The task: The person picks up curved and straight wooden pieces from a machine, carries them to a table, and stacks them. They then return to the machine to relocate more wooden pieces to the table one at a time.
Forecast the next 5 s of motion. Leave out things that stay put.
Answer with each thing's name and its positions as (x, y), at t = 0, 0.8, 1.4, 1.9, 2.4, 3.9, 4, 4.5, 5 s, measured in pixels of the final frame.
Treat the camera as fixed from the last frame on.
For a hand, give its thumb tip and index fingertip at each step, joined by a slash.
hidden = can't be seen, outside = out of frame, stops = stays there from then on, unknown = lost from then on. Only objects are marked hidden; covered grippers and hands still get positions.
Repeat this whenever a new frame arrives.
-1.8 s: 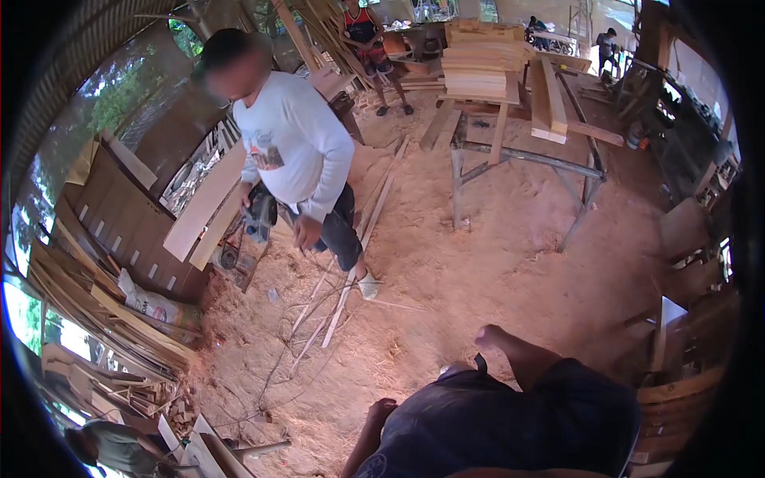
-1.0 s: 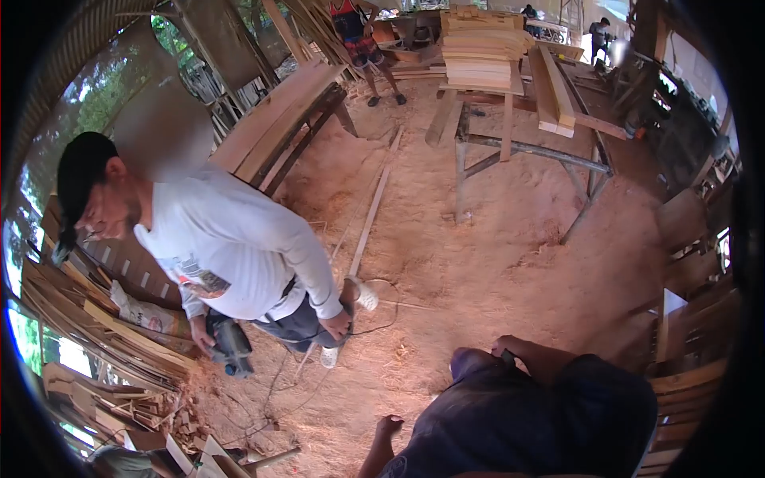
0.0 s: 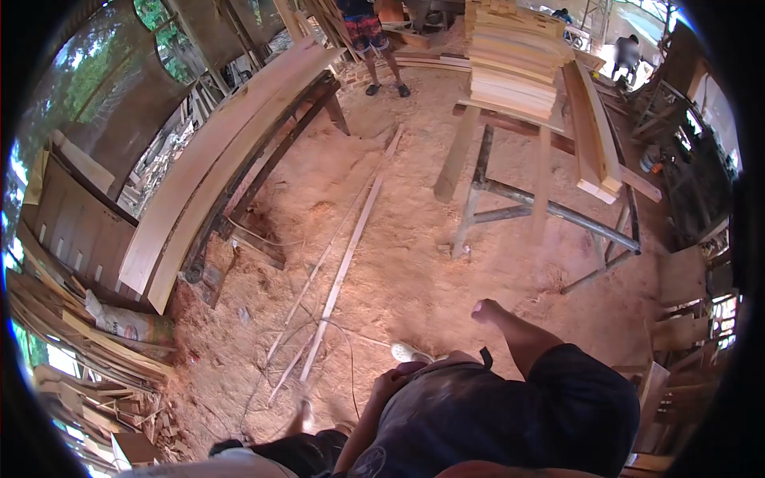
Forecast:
left hand: (404, 378)/(401, 374) (336, 350)/(336, 352) (281, 333)/(283, 333) (239, 378)/(243, 382) (189, 382)/(192, 385) (128, 304)/(130, 305) (131, 299)/(134, 300) (134, 271)/(135, 272) (127, 261)/(130, 262)
right hand: (472, 317)/(474, 316) (376, 272)/(377, 272) (296, 255)/(301, 254) (243, 288)/(247, 285) (156, 327)/(160, 327) (113, 276)/(116, 275) (111, 274)/(115, 272) (126, 265)/(130, 265) (130, 266)/(135, 265)

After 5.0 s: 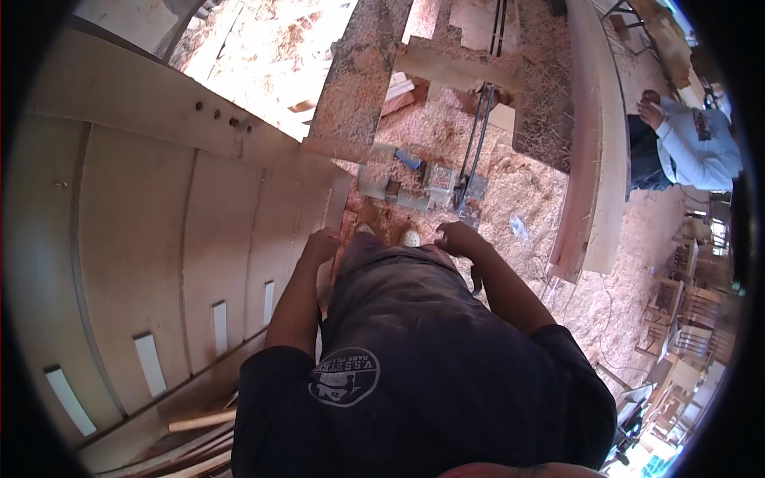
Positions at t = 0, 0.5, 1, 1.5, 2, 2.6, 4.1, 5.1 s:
curved wooden piece with mortise slots: hidden hidden hidden (336, 64) (349, 59) (322, 64) (371, 31) (379, 29)
curved wooden piece with hooked end: hidden hidden hidden (337, 70) (351, 69) (326, 74) (382, 35) (389, 22)
left hand: (339, 239)/(338, 236) (320, 211)/(318, 210) (307, 72)/(305, 73) (321, 76)/(315, 67) (333, 79)/(335, 66) (310, 84)/(306, 77) (338, 22)/(340, 22) (330, 95)/(333, 92)
right hand: (435, 245)/(439, 232) (439, 248)/(442, 239) (386, 71)/(396, 64) (359, 32)/(367, 19) (362, 35)/(370, 21) (362, 33)/(370, 19) (365, 23)/(393, 8) (368, 21)/(386, 6)

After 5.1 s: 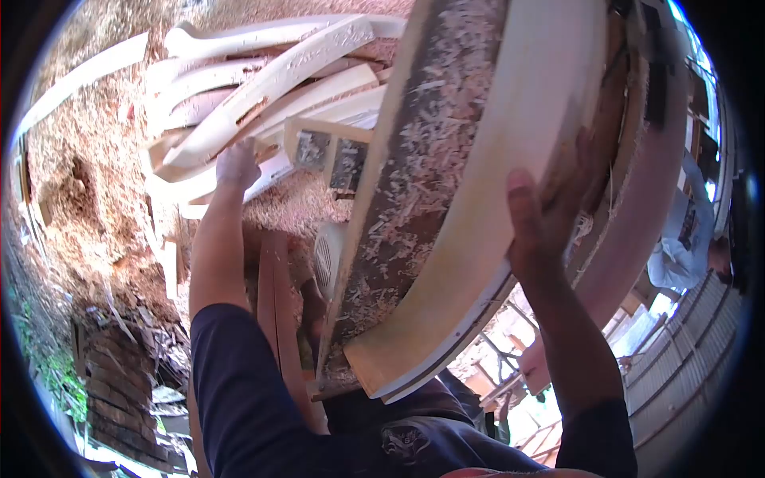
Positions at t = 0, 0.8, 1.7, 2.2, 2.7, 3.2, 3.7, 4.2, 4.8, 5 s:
curved wooden piece with mortise slots: (265, 93) (127, 243) (545, 453) (448, 421) (436, 374) (493, 358) (502, 360) (506, 356) (530, 330) (542, 316)
curved wooden piece with mortise slots: (508, 179) (580, 251) (488, 445) (448, 425) (437, 404) (474, 386) (503, 370) (527, 355) (546, 324) (552, 315)
curved wooden piece with hooked end: (552, 197) (593, 256) (495, 435) (451, 422) (434, 408) (470, 398) (501, 372) (528, 354) (546, 325) (551, 315)
left hand: (249, 163)/(250, 147) (150, 281)/(106, 266) outside (466, 436)/(458, 430) (442, 389)/(432, 382) (496, 370)/(497, 360) (503, 369)/(503, 361) (497, 376)/(492, 372) (521, 350)/(514, 350) (536, 335)/(530, 334)
right hand: (516, 176)/(581, 129) (525, 263)/(600, 207) (472, 453)/(489, 436) (434, 439)/(440, 427) (425, 420)/(422, 415) (465, 406)/(462, 403) (492, 389)/(494, 382) (523, 368)/(524, 359) (540, 341)/(542, 332) (545, 330)/(545, 323)

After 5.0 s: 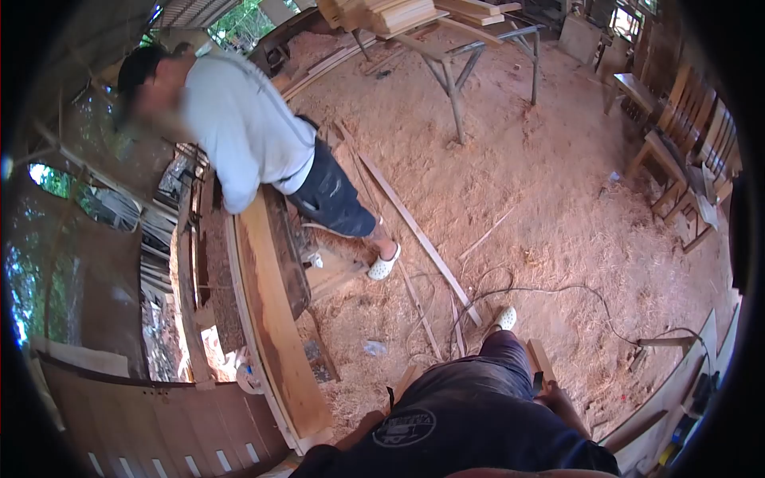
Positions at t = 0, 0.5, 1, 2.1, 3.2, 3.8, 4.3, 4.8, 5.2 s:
curved wooden piece with mortise slots: (404, 385) (502, 258) (597, 173) (731, 221) hidden hidden hidden hidden hidden
curved wooden piece with mortise slots: (533, 362) (601, 326) (634, 293) (711, 281) hidden hidden hidden hidden hidden
curved wooden piece with hooked end: (544, 361) (608, 327) (638, 305) (711, 290) hidden hidden hidden hidden hidden
left hand: (393, 418)/(379, 418) (460, 277)/(445, 272) (566, 180)/(557, 169) (717, 220)/(714, 216) unknown
right hand: (533, 402)/(552, 382) (597, 347)/(607, 341) (627, 300)/(628, 320) (712, 270)/(707, 293) unknown

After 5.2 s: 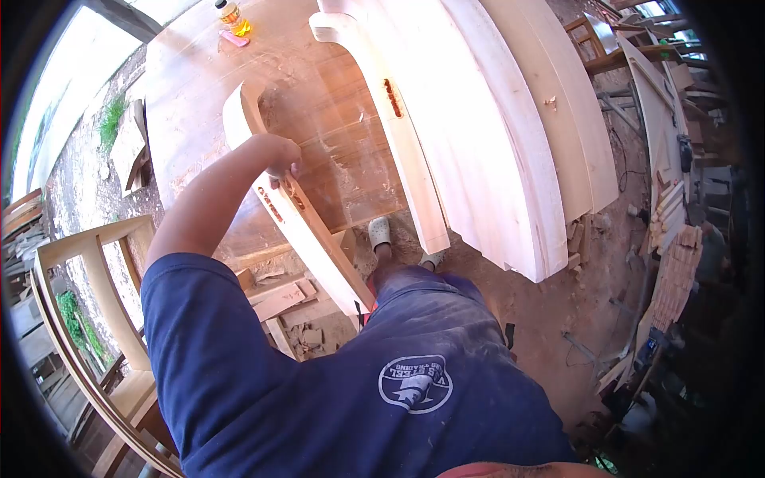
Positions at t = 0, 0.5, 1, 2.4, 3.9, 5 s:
curved wooden piece with mortise slots: (287, 209) (288, 195) (340, 178) (382, 88) stops
curved wooden piece with mortise slots: (496, 290) (486, 286) (498, 291) (481, 353) (474, 379) (374, 326)
curved wooden piece with hooked end: (519, 305) (510, 300) (528, 309) (511, 377) (508, 386) (415, 286)
left hand: (273, 174)/(292, 175) (283, 190)/(280, 192) (339, 137)/(315, 155) (411, 257)/(408, 242) (486, 388)/(504, 367) (389, 366)/(403, 300)
right hand: (491, 368)/(510, 352) (499, 348)/(518, 333) (512, 342)/(528, 327) (468, 384)/(489, 369) (490, 395)/(502, 381) (459, 394)/(483, 352)

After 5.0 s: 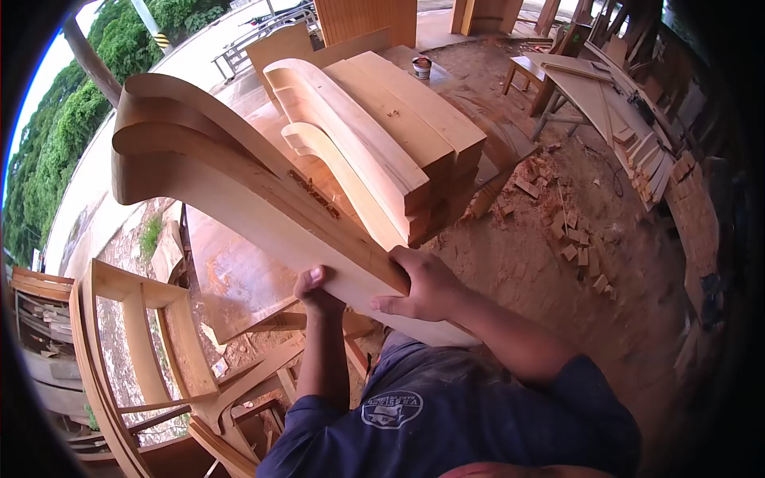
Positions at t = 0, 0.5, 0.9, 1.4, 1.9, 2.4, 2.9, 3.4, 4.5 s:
curved wooden piece with mortise slots: (293, 233) (276, 221) (277, 226) (272, 193) (321, 136) (341, 160) (373, 183) hidden hidden
curved wooden piece with hooked end: (305, 197) (279, 153) (313, 156) (286, 109) (286, 109) (286, 109) (286, 109) hidden hidden
left hand: (309, 270)/(320, 234) (273, 214)/(279, 215) (267, 223)/(281, 223) (270, 204)/(289, 201) (318, 139)/(307, 142) (323, 136)/(333, 135) (383, 162)/(386, 152) (466, 328)/(462, 325) (644, 419)/(643, 416)
right hand: (376, 302)/(391, 266) (310, 199)/(329, 176) (329, 185)/(340, 165) (303, 218)/(302, 189) (329, 207)/(319, 182) (382, 266)/(407, 249) (424, 307)/(432, 293) (616, 442)/(625, 447) unknown

